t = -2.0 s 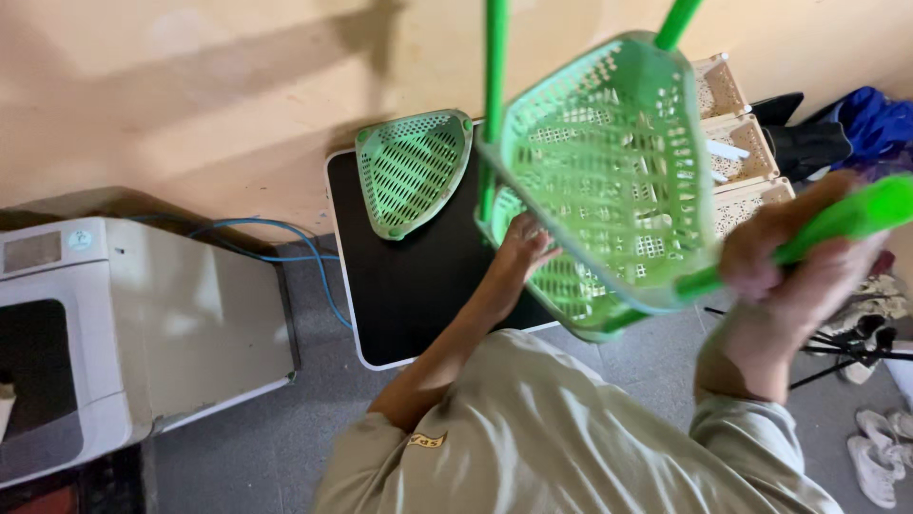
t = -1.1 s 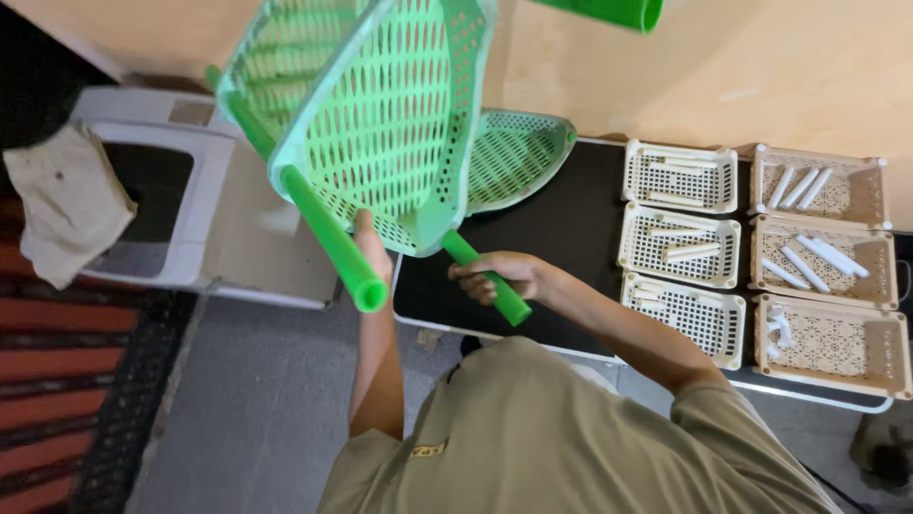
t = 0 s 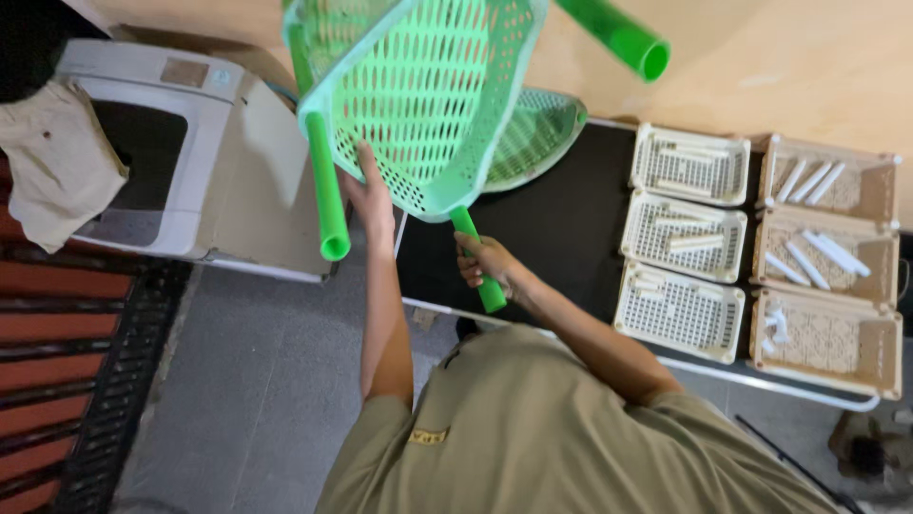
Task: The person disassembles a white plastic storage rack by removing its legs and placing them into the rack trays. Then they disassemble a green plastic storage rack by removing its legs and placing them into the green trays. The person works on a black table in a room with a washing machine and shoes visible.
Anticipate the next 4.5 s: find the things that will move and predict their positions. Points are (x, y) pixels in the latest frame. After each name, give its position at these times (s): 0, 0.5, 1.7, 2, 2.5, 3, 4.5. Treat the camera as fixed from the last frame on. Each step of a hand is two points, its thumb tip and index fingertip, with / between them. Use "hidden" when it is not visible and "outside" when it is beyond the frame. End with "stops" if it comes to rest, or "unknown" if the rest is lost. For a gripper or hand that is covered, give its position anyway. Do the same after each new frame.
green triangular tray: (421, 100) (381, 145) (477, 143) (405, 137) (360, 201) (356, 181) (437, 110)
green triangular tray with feet: (335, 29) (436, 3) (353, 49) (282, 56) (262, 142) (260, 131) (339, 88)
green tube leg: (478, 260) (511, 237) (469, 257) (480, 292) (520, 203) (503, 147) (503, 147)
green tube leg: (613, 31) (241, 277) (407, 270) (442, 254) (450, 294) (461, 267) (432, 269)
green tube leg: (325, 186) (364, 213) (542, 178) (536, 113) (481, 145) (467, 110) (536, 153)
green tube leg: hidden (552, 79) (406, 83) (257, 63) (227, 176) (223, 173) hidden
green tube leg: hidden (223, 74) (350, 150) hidden hidden hidden (328, 181)
green tube leg: (300, 60) (356, 57) (477, 62) (418, 29) (371, 113) (367, 91) hidden
left hand: (366, 153)/(355, 144) (496, 196)/(445, 162) (445, 166)/(431, 141) (343, 108)/(327, 92) (293, 204)/(273, 191) (285, 200)/(282, 197) (385, 187)/(368, 156)
right hand: (459, 237)/(465, 254) (520, 212)/(529, 219) (476, 249)/(487, 230) (487, 289)/(494, 272) (521, 188)/(509, 202) (463, 230)/(464, 262) (408, 271)/(418, 266)

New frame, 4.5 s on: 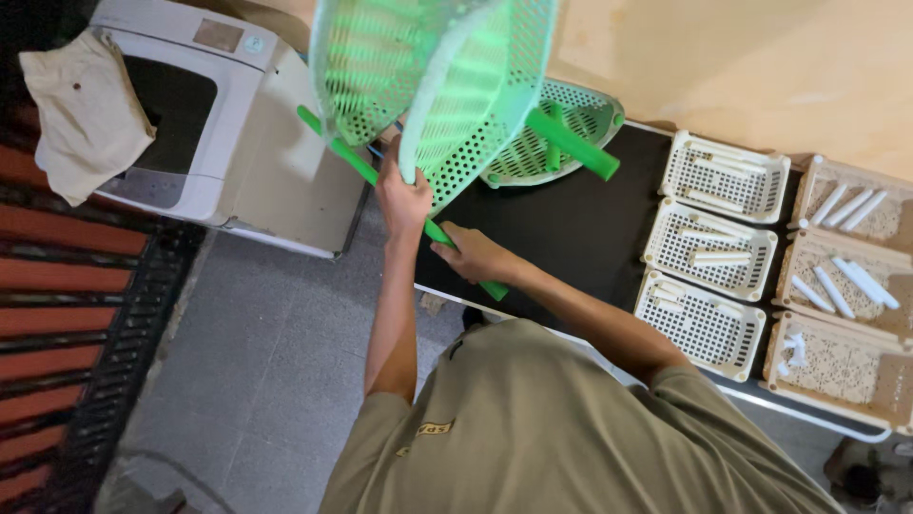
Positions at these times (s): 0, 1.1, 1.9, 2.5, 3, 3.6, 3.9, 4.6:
green triangular tray: (474, 93) (407, 129) (450, 162) (490, 160) (473, 137) (431, 144) (421, 204) (485, 230)
green triangular tray with feet: (374, 64) (313, 99) (399, 34) (419, 58) (379, 53) (341, 72) (352, 130) (467, 112)
green tube leg: (464, 260) (531, 130) (532, 139) stops
green tube leg: (573, 144) (531, 167) (524, 229) (503, 259) (484, 235) (515, 245) (567, 180) (555, 130)
green tube leg: hidden outside (333, 149) (370, 176) (346, 168) hidden hidden (415, 187)
green tube leg: (357, 161) hidden (506, 80) (537, 76) (500, 53) (467, 50) (457, 101) (574, 158)
green tube leg: hidden hidden (461, 63) (425, 95) (389, 79) (320, 96) (315, 164) (382, 159)
left hand: (414, 170)/(399, 137) (351, 207)/(346, 196) (452, 212)/(437, 185) (457, 170)/(445, 149) (435, 150)/(416, 133) (365, 164)/(352, 151) (358, 213)/(351, 193) (394, 227)/(396, 204)
right hand: (431, 258)/(441, 253) (544, 133)/(524, 153) (495, 214)/(499, 195) (480, 234)/(481, 215) (462, 224)/(463, 205) (502, 239)/(499, 227) (551, 171)/(549, 166) (593, 142)/(561, 164)

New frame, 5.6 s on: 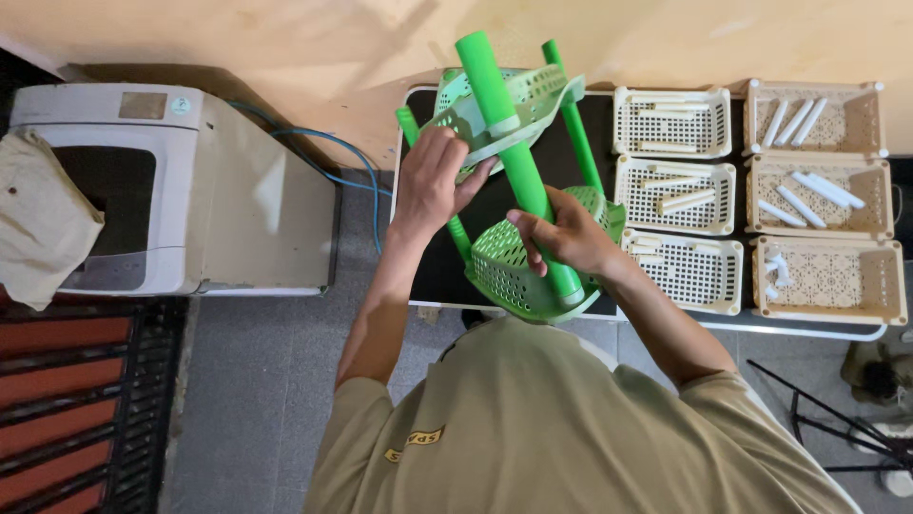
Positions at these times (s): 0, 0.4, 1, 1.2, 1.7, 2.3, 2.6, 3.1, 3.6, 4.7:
green triangular tray: (535, 268) (521, 285) (501, 267) (511, 274) (522, 273) (526, 256) (575, 177) (549, 165) (557, 161) (496, 117)
green triangular tray with feet: (506, 111) (491, 130) (470, 141) (481, 149) (457, 174) (444, 180) (454, 139) (457, 234) (441, 249) (409, 224)
green tube leg: (582, 146) (567, 158) (541, 178) (542, 186) hidden hidden hidden (571, 276) (560, 285) (540, 257)
green tube leg: (539, 211) (544, 205) (498, 169) (498, 168) (469, 174) (471, 150) (549, 37) (464, 120) (449, 127) (424, 122)
green tube leg: (458, 236) (435, 270) (427, 259) (435, 276) (446, 279) (442, 285) (456, 262) (470, 194) (465, 195) (368, 109)
left hand: (491, 157)/(464, 149) (494, 145)/(463, 143) (441, 114)/(414, 116) (449, 139)/(434, 115) (512, 172)/(490, 177) (494, 137)/(485, 114) (446, 194)/(461, 199) (498, 200)/(467, 191) (472, 206)/(456, 193) (378, 121)/(369, 112)
right hand: (514, 216)/(521, 219) (529, 191)/(522, 209) (530, 295)/(526, 228) (532, 289)/(528, 222) (522, 242)/(521, 211) (536, 206)/(545, 177) (619, 65)/(630, 50) (572, 133)/(557, 128) (544, 135)/(544, 100) (564, 202)/(559, 176)

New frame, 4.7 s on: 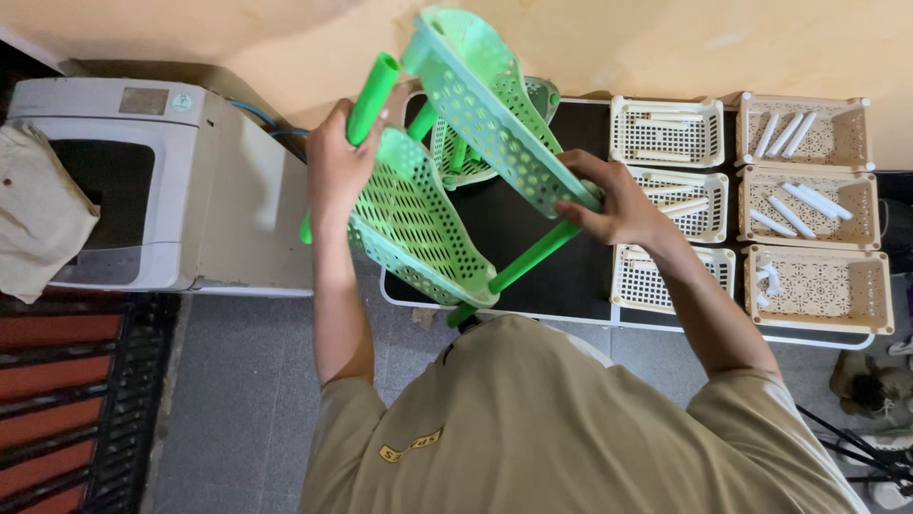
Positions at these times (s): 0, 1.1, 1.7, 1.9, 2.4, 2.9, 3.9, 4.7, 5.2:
green triangular tray: (492, 114) (553, 93) (606, 145) (586, 212) (525, 232) (521, 210) (479, 219) stops
green triangular tray with feet: (407, 221) (459, 267) (356, 252) (319, 247) (352, 235) (333, 242) (447, 132) (403, 101) (417, 97)
green tube leg: (535, 254) (550, 194) (429, 149) (379, 130) (417, 134) (397, 145) (614, 176) (448, 233) (440, 234)
green tube leg: (422, 121) (414, 171) (266, 170) (214, 179) (263, 149) (243, 155) (496, 31) (545, 70) (551, 84)
green tube leg: (368, 107) (505, 254) (336, 263) (319, 254) (314, 248) (312, 257) (332, 53) (422, 59) (439, 12)
left hand: (378, 119)/(369, 110) (526, 270)/(522, 259) (363, 264)/(359, 274) (348, 252)/(347, 263) (343, 250)/(342, 256) (341, 257)/(335, 263) (394, 224)/(358, 205) (364, 140)/(358, 130) (372, 112)/(369, 105)
right hand: (559, 201)/(554, 175) (607, 118)/(611, 132) (631, 194)/(607, 206) (541, 282)/(547, 268) (497, 307)/(491, 291) (532, 290)/(523, 270) (596, 160)/(592, 174) (454, 250)/(472, 242) (449, 247)/(466, 243)

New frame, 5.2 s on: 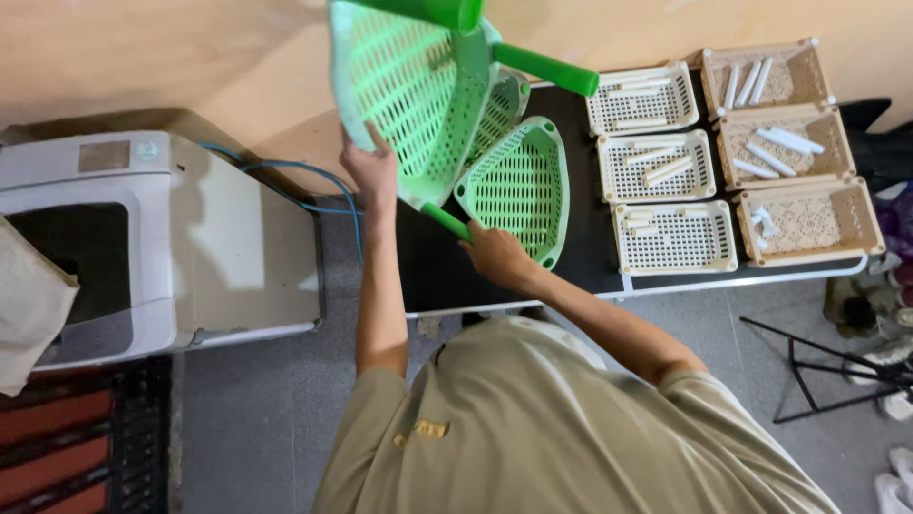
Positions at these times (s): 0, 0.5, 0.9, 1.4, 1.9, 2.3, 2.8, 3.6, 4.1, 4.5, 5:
green triangular tray with feet: (414, 97) (471, 89) (355, 83) (425, 126) (411, 159) (453, 139) (463, 134) (507, 112) (489, 126) (387, 88) (406, 98)
green tube leg: (456, 228) (445, 236) (522, 222) (527, 211) (538, 187) stops
green tube leg: (545, 69) (569, 141) (472, 109) (521, 171) (502, 206) (454, 216) (452, 208) (492, 220) (483, 214) (548, 215) (523, 189)
green tube leg: (428, 10) (594, 43) outside (499, 58) (340, 253) (388, 225) (390, 213) (450, 250) (425, 262) (424, 231) (490, 229)
left hand: (371, 116)/(366, 110) (414, 146)/(407, 119) (313, 135)/(302, 120) (373, 184)/(365, 167) (425, 186)/(406, 161) (384, 163)/(403, 145) (383, 153)/(398, 134) (445, 153)/(435, 125) (439, 148)/(435, 125) (323, 110)/(306, 85) (344, 136)/(344, 132)
right hand: (461, 242)/(476, 236) (449, 245)/(464, 242) (531, 244)/(538, 242) (548, 164)/(519, 188) (489, 199)/(493, 198) (453, 227)/(468, 220) (448, 224)/(461, 200) (475, 214)/(491, 193) (459, 192)/(472, 187) (538, 201)/(538, 198) (504, 187)/(496, 210)

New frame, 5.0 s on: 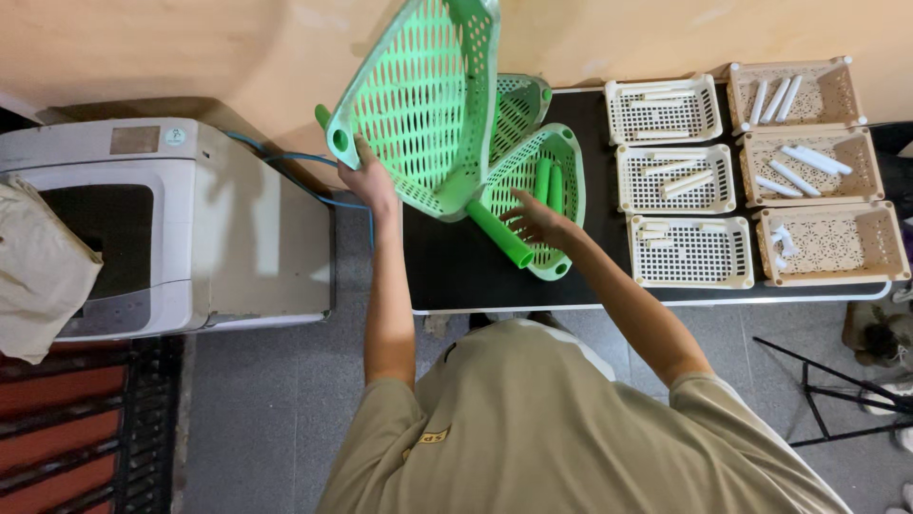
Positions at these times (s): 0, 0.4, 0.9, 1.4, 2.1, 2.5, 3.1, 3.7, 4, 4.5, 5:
green triangular tray with feet: (421, 103) (445, 102) (465, 88) (454, 78) (412, 101) (514, 126) (438, 96) (437, 174) (416, 160) (464, 155) (492, 180)
green tube leg: (501, 234) (505, 238) (481, 246) (473, 239) (557, 166) (538, 209) (564, 211) (546, 218) hidden hidden hidden
left hand: (359, 139)/(359, 135) (419, 162)/(389, 142) (421, 153)/(422, 150) (414, 148)/(414, 146) (508, 184)/(489, 145) (485, 157)/(476, 113) (388, 100)/(378, 70) (360, 178)/(361, 160) (378, 189)/(388, 167) (393, 204)/(428, 197) (497, 210)/(474, 181)
right hand: (516, 193)/(507, 215) (486, 211)/(479, 226) (469, 207)/(465, 226) (461, 209)/(458, 226) (541, 161)/(550, 151) (514, 203)/(519, 188) (554, 210)/(550, 203) (551, 175)/(545, 178) (542, 181)/(511, 204) (565, 197)/(546, 212) (544, 189)/(523, 198)

